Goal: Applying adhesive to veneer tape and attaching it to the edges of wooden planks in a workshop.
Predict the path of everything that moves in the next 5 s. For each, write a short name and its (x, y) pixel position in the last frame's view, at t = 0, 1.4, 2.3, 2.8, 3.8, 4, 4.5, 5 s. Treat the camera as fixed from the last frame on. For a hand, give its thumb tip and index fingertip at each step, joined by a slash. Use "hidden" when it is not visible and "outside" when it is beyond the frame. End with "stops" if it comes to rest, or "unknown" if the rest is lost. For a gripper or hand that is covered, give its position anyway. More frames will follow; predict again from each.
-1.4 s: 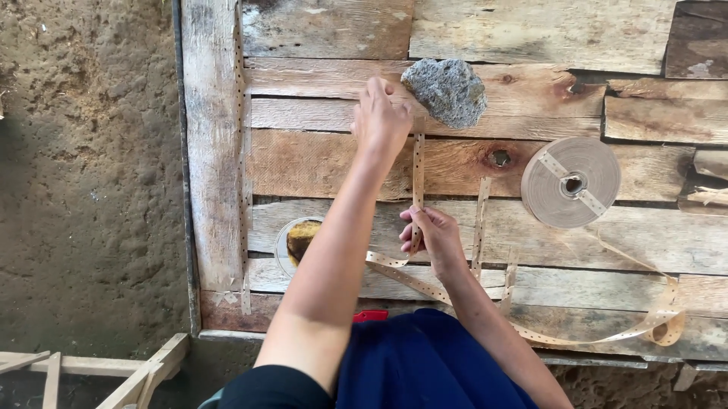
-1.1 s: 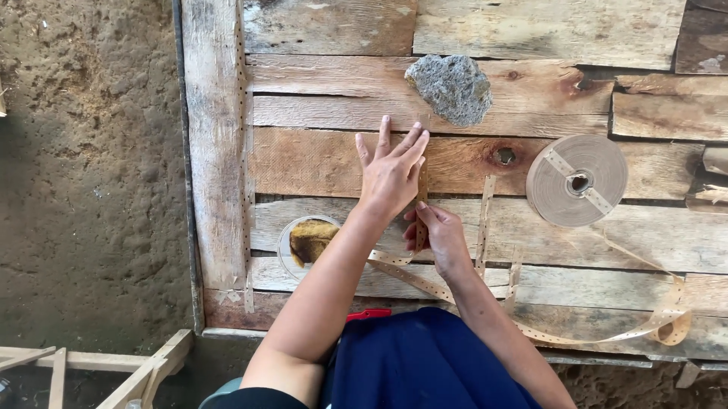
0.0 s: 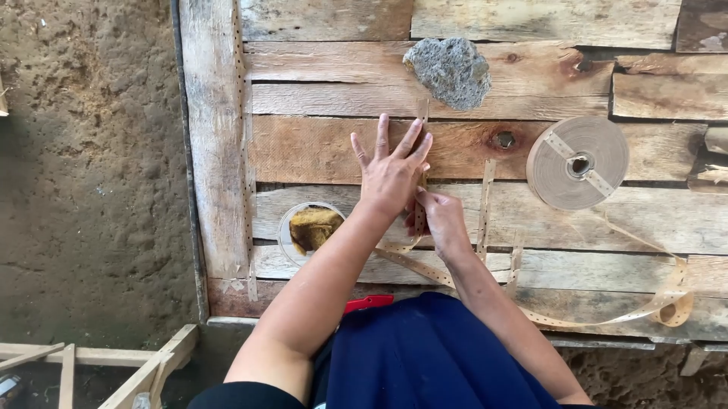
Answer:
perforated veneer tape strip: (420, 214) (445, 198) (526, 131) (505, 162) (491, 266) (434, 260) (323, 230) (303, 235)
left hand: (429, 167)/(430, 139) (428, 200)/(423, 131) (422, 200)/(411, 128) (420, 201)/(414, 125) (453, 280)/(463, 239) (402, 292)/(417, 266) (309, 283)/(327, 294) (294, 278)/(312, 291)
right hand: (416, 187)/(407, 206) (449, 193)/(434, 197) (419, 84)/(508, 53) (409, 159)/(481, 106) (478, 307)/(499, 246) (464, 303)/(483, 235) (358, 198)/(303, 161) (331, 258)/(317, 256)

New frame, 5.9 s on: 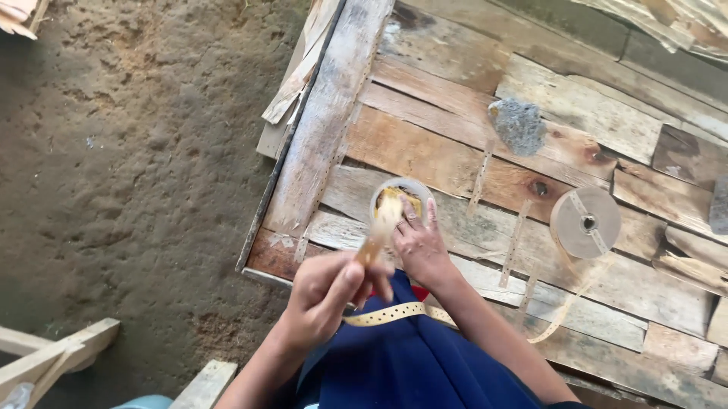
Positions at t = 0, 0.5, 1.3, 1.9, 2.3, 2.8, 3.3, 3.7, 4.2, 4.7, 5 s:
perforated veneer tape strip: (381, 233) (526, 198) (556, 101) (584, 67) (513, 101) (491, 82) (504, 89) (508, 83) (501, 79) stops
left hand: (359, 267)/(390, 276) (510, 225)/(523, 218) (485, 84)/(503, 57) (545, 64)/(537, 92) (490, 109)/(494, 111) (492, 57)/(491, 74) (505, 64)/(506, 78) (521, 50)/(523, 49) (520, 40)/(518, 38) stops
right hand: (406, 245)/(396, 240) (543, 166)/(545, 141) (495, 124)/(542, 88) (558, 93)/(559, 78) (523, 98)/(521, 81) (500, 116)/(498, 91) (501, 120)/(499, 96) (489, 130)/(493, 106) (489, 106)/(482, 107) stops

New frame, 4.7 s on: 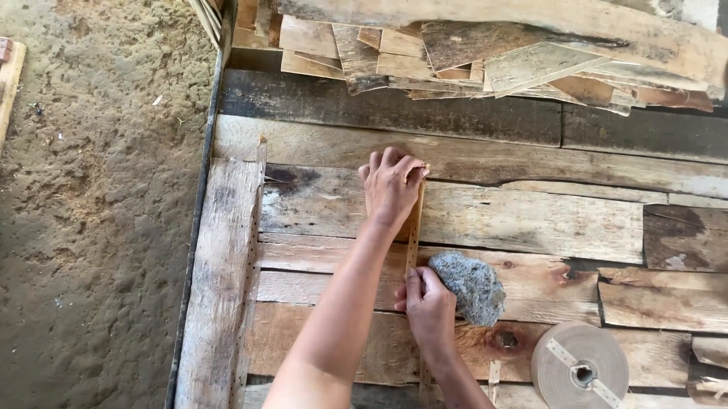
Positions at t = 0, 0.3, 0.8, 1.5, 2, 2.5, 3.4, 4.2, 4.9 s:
perforated veneer tape strip: (415, 227) (414, 229) (415, 231) (413, 238) (411, 242) (411, 248) (412, 255) (413, 257) (412, 262)
left hand: (423, 171)/(417, 166) (424, 168)/(420, 163) (422, 182)/(428, 163) (424, 190)/(428, 164) (422, 208)/(434, 169) (420, 213)/(433, 186) (421, 226)/(426, 202) (418, 234)/(427, 201) (418, 234)/(429, 200)
right hand: (406, 274)/(400, 276) (408, 276)/(400, 279) (409, 274)/(400, 279) (408, 276)/(399, 285) (406, 277)/(400, 283) (408, 279)/(403, 281) (407, 282)/(410, 274) (398, 283)/(425, 251) (400, 282)/(424, 252)

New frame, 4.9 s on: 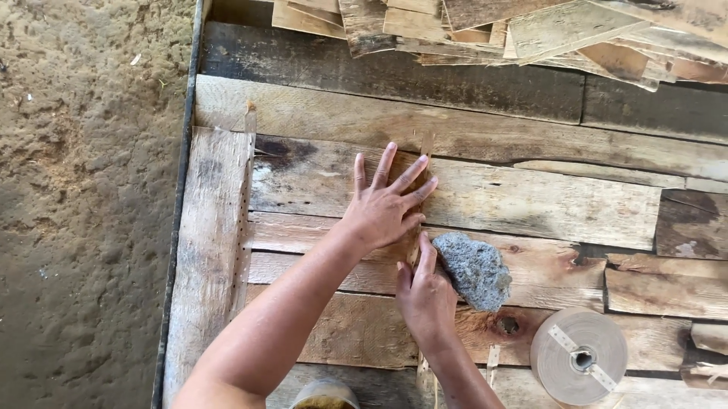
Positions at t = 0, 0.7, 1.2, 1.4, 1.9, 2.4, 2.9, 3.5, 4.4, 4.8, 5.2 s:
perforated veneer tape strip: (416, 244) (414, 249) (414, 240) (411, 235) (416, 239) (423, 259) stops
left hand: (425, 215)/(437, 178) (427, 234)/(437, 181) (421, 240)/(437, 180) (416, 238)/(436, 179) (418, 236)/(436, 172) (477, 171)/(481, 123) (463, 120)/(445, 77) (500, 77)/(481, 22) (507, 101)/(509, 55) (516, 113)/(515, 64) (513, 133)/(515, 82)
right hand: (403, 265)/(430, 233) (411, 263)/(433, 234) (406, 256)/(421, 231) (401, 251)/(417, 228) (410, 264)/(418, 233) (411, 275)/(415, 246) (412, 281)/(416, 245) (409, 283)/(415, 250) stops

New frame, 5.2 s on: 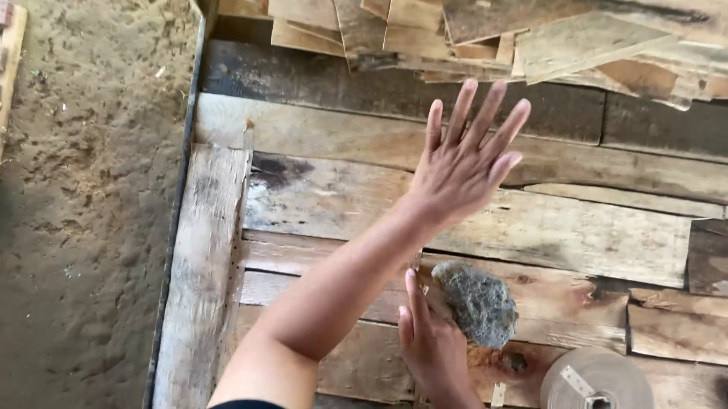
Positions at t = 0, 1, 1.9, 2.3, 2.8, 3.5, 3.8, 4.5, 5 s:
perforated veneer tape strip: (424, 290) (435, 390) outside outside outside outside outside outside outside
left hand: (518, 156)/(521, 103) (419, 267)/(393, 207) (425, 279)/(395, 212) (417, 278)/(400, 224) outside outside outside outside outside
right hand: (407, 312)/(411, 275) (408, 397)/(412, 351) outside outside outside (409, 407)/(343, 404) outside outside outside

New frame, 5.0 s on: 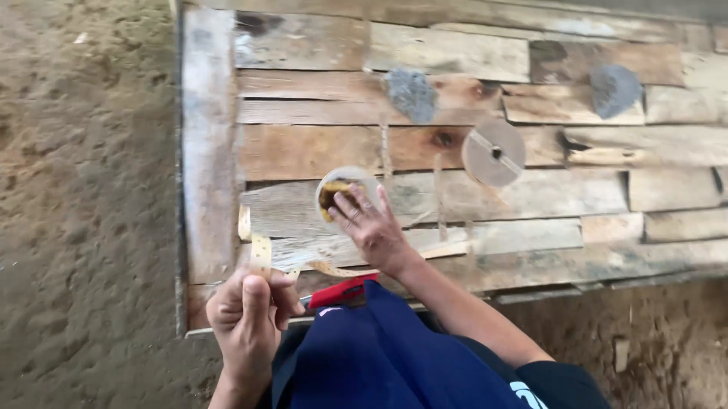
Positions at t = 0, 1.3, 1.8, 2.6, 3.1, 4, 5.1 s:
perforated veneer tape strip: (260, 252) (687, 175) (587, 200) (669, 140) (599, 25) (437, 40) (436, 45)
plastic cup with yellow sponge: (347, 199) (557, 197) (557, 197) (557, 197) (557, 197) hidden hidden
left hand: (250, 281)/(289, 283) (656, 231)/(648, 210) (584, 180)/(581, 176) (699, 113)/(684, 115) outside (426, 17)/(430, 20) (441, 23)/(442, 9)
right hand: (352, 229)/(331, 211) (690, 198)/(673, 204) (615, 215)/(618, 204) (630, 198)/(653, 140) (593, 50)/(584, 57) (441, 60)/(435, 67) (435, 62)/(432, 71)

